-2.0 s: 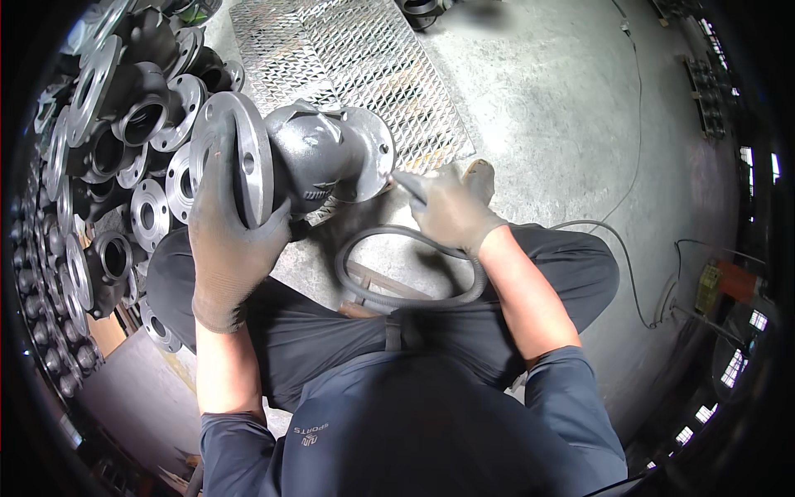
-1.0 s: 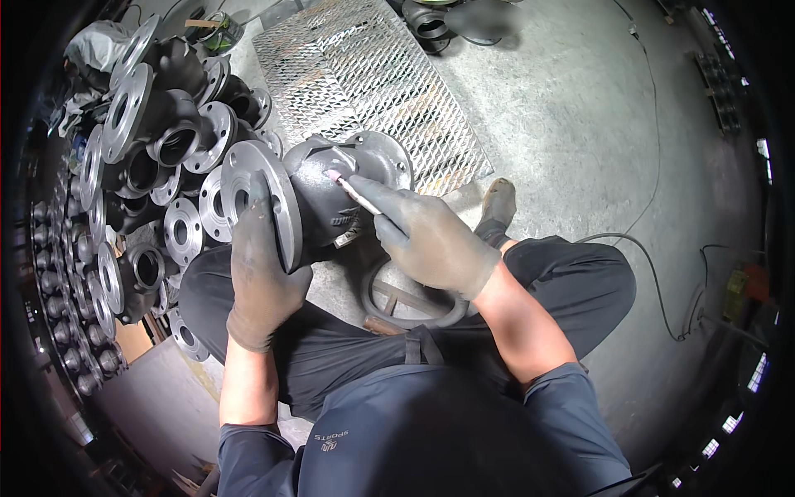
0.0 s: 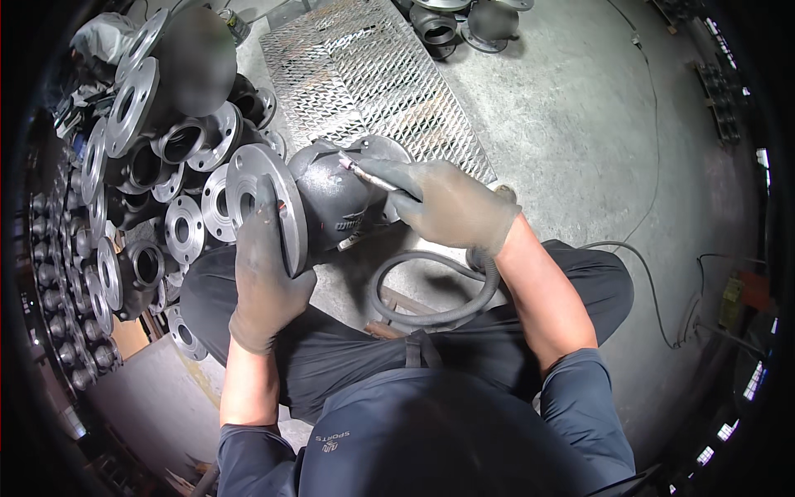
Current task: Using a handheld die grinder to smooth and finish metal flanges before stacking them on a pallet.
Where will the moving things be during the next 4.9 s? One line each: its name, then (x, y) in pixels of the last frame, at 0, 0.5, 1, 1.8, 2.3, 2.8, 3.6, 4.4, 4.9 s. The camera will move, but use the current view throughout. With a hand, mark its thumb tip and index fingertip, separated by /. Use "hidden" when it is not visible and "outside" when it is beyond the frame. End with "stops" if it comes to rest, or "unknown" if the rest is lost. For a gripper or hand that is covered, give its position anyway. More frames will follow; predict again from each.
pneumatic die grinder with hose: (373, 179) (387, 191) (467, 211) (507, 188) (448, 86) (460, 114) (472, 164) (452, 195) (454, 197)
gray flanged valve body: (320, 196) (326, 207) (329, 201) (371, 162) (384, 169) (363, 172) (351, 197) (327, 171) (326, 189)
left hand: (294, 264)/(266, 183) (305, 285)/(283, 207) (299, 263)/(274, 169) (418, 111)/(422, 98) (318, 210)/(311, 213) (307, 197)/(295, 181) (345, 274)/(299, 207) (313, 227)/(249, 145) (308, 255)/(247, 157)
right hand: (395, 201)/(355, 162) (419, 219)/(387, 178) (482, 236)/(467, 195) (512, 218)/(508, 184) (436, 101)/(444, 100) (445, 126)/(452, 139) (473, 187)/(476, 162) (458, 215)/(457, 182) (459, 215)/(458, 185)

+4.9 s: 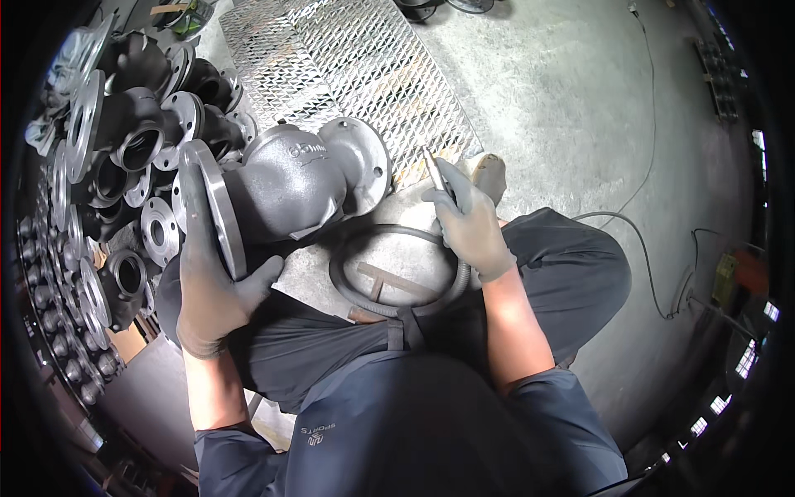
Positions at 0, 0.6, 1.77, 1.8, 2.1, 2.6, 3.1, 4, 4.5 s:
pneumatic die grinder with hose: (436, 175) (432, 176) (411, 185) (405, 185) (313, 205) (303, 209) (403, 179) (398, 113) (453, 125)
gray flanged valve body: (286, 186) (287, 199) (277, 188) (276, 188) (270, 191) (272, 181) (263, 167) (201, 243) (327, 145)
left hand: (275, 260)/(196, 163) (281, 254)/(199, 165) (272, 248)/(186, 168) (272, 248)/(184, 168) (285, 246)/(188, 174) (271, 229)/(178, 166) (257, 189)/(182, 139) (328, 258)/(281, 180) (320, 107)/(294, 104)
right hand: (441, 196)/(440, 161) (440, 198)/(439, 161) (419, 206)/(417, 167) (414, 207)/(411, 167) (331, 234)/(317, 183) (334, 239)/(313, 197) (415, 194)/(406, 156) (379, 151)/(379, 133) (422, 141)/(414, 128)

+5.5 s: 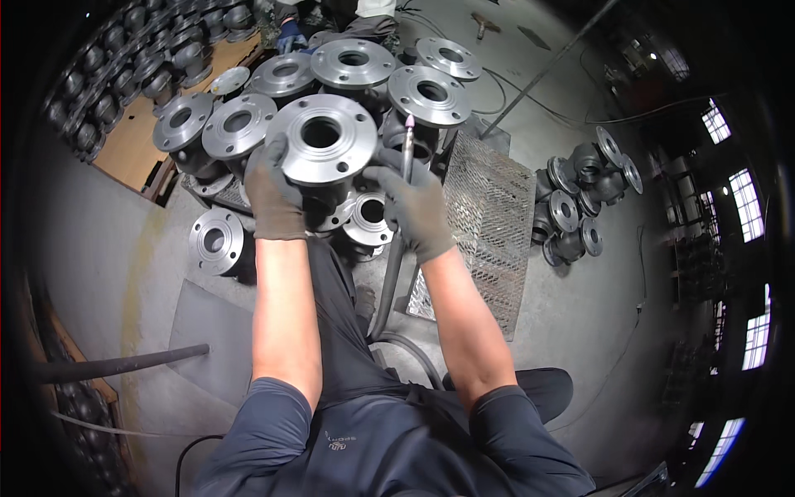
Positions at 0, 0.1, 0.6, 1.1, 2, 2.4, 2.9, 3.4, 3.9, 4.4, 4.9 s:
pneumatic die grinder with hose: (407, 152) (410, 176) (516, 311) (545, 380) (514, 388) (450, 374) (433, 360) (517, 336) hidden hidden hidden
gray flanged valve body: (322, 143) (299, 136) (303, 127) (438, 100) stops
left hand: (278, 140)/(282, 135) (262, 137)/(266, 129) (302, 165)/(280, 154) (513, 390)/(513, 370) (487, 407)/(497, 402) (426, 358)/(428, 356) (409, 363)/(409, 358) (512, 340)/(513, 321) (529, 263)/(505, 215) (539, 308)/(510, 285) (623, 184)/(617, 154)
right hand: (380, 172)/(378, 162) (385, 206)/(387, 191) (505, 313)/(490, 306) (545, 373)/(535, 366) (515, 409)/(504, 403) (477, 392)/(477, 393) (499, 356)/(495, 351) (511, 376)/(501, 372) (571, 434)/(563, 436) (606, 374)/(600, 372) (641, 220)/(645, 199)

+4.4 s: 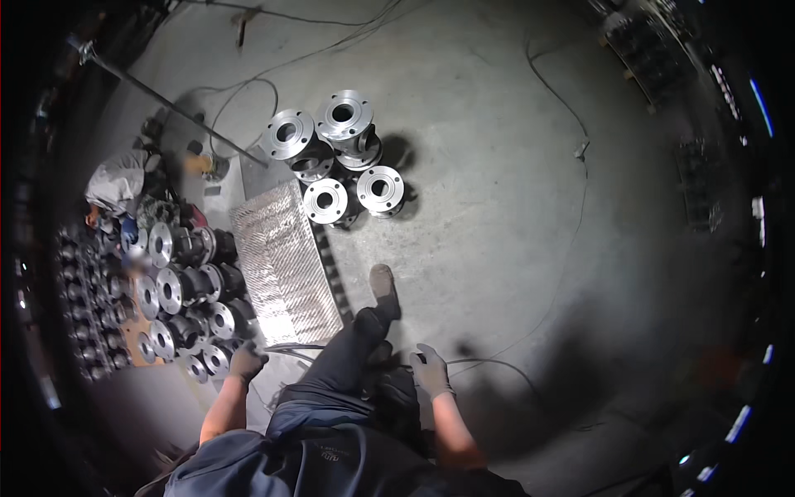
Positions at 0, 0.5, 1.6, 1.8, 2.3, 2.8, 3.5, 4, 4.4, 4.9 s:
gray flanged valve body: (289, 137) (289, 137) (258, 181) (232, 219) (208, 222) stops
gray flanged valve body: (345, 118) (345, 118) (337, 127) (300, 141) (253, 193) (249, 199) stops
gray flanged valve body: (325, 201) (325, 201) (325, 201) (325, 201) (325, 201) (325, 201) (329, 210) (326, 233) (258, 266) (228, 269)
gray flanged valve body: (380, 190) (380, 190) (380, 190) (380, 190) (380, 190) (380, 190) (383, 191) (391, 184) (331, 214) (273, 257)
left hand: (267, 357)/(257, 345) (306, 175)/(282, 149) (276, 181)/(264, 163) (242, 207)/(228, 199) (222, 234)/(215, 202) (226, 235)/(209, 228) (344, 219)/(341, 194) (342, 245)/(324, 222) (270, 277)/(239, 258) (248, 279)/(225, 252)
right hand: (412, 355)/(420, 345) (367, 175)/(372, 132) (342, 143)/(325, 117) (305, 151)/(285, 128) (254, 214)/(243, 211) (315, 208)/(313, 181) (375, 212)/(366, 193) (394, 204)/(378, 186) (346, 232)/(319, 213) (285, 274)/(272, 277)

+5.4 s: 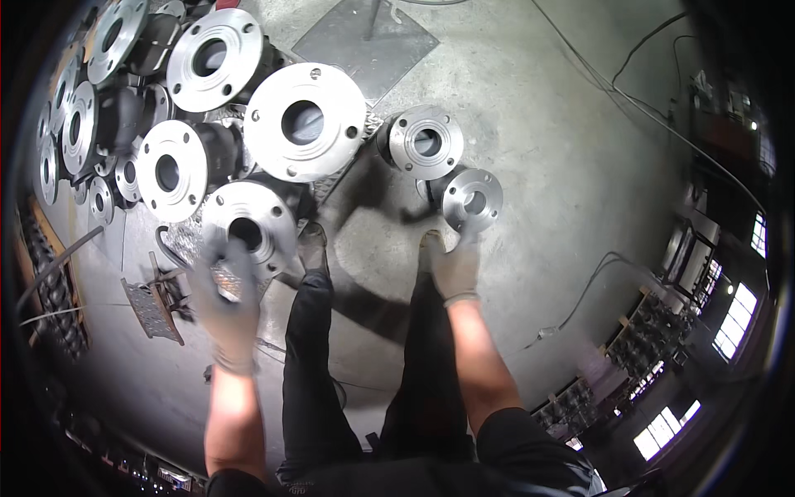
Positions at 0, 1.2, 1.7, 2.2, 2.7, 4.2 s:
gray flanged valve body: (425, 142) (355, 283) (226, 346) (157, 269) (160, 275) (160, 275)
gray flanged valve body: (468, 200) (465, 191) (390, 307) (233, 299) (219, 301) (219, 301)
left hand: (252, 257)/(219, 228) (388, 296)/(373, 252) (254, 351)/(198, 326) (181, 276)/(153, 239) (347, 456)/(347, 449) unknown
right hand: (428, 236)/(461, 206) (457, 209)/(462, 174) (398, 327)/(385, 273) (256, 313)/(221, 307) (352, 341)/(334, 308) (145, 410)/(142, 392)

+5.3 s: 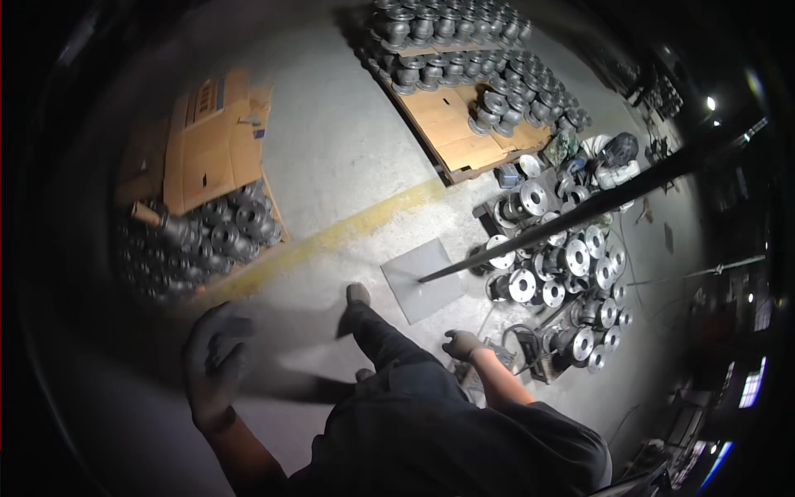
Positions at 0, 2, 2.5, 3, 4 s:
left hand: (240, 353)/(224, 308) (458, 24)/(459, 23) (462, 56)/(461, 52) (473, 68)/(477, 58) (472, 70)/(476, 60)
right hand: (443, 347)/(447, 335) (473, 97)/(480, 106) (503, 92)/(507, 96) (519, 96)/(533, 106) (507, 82)/(511, 86)

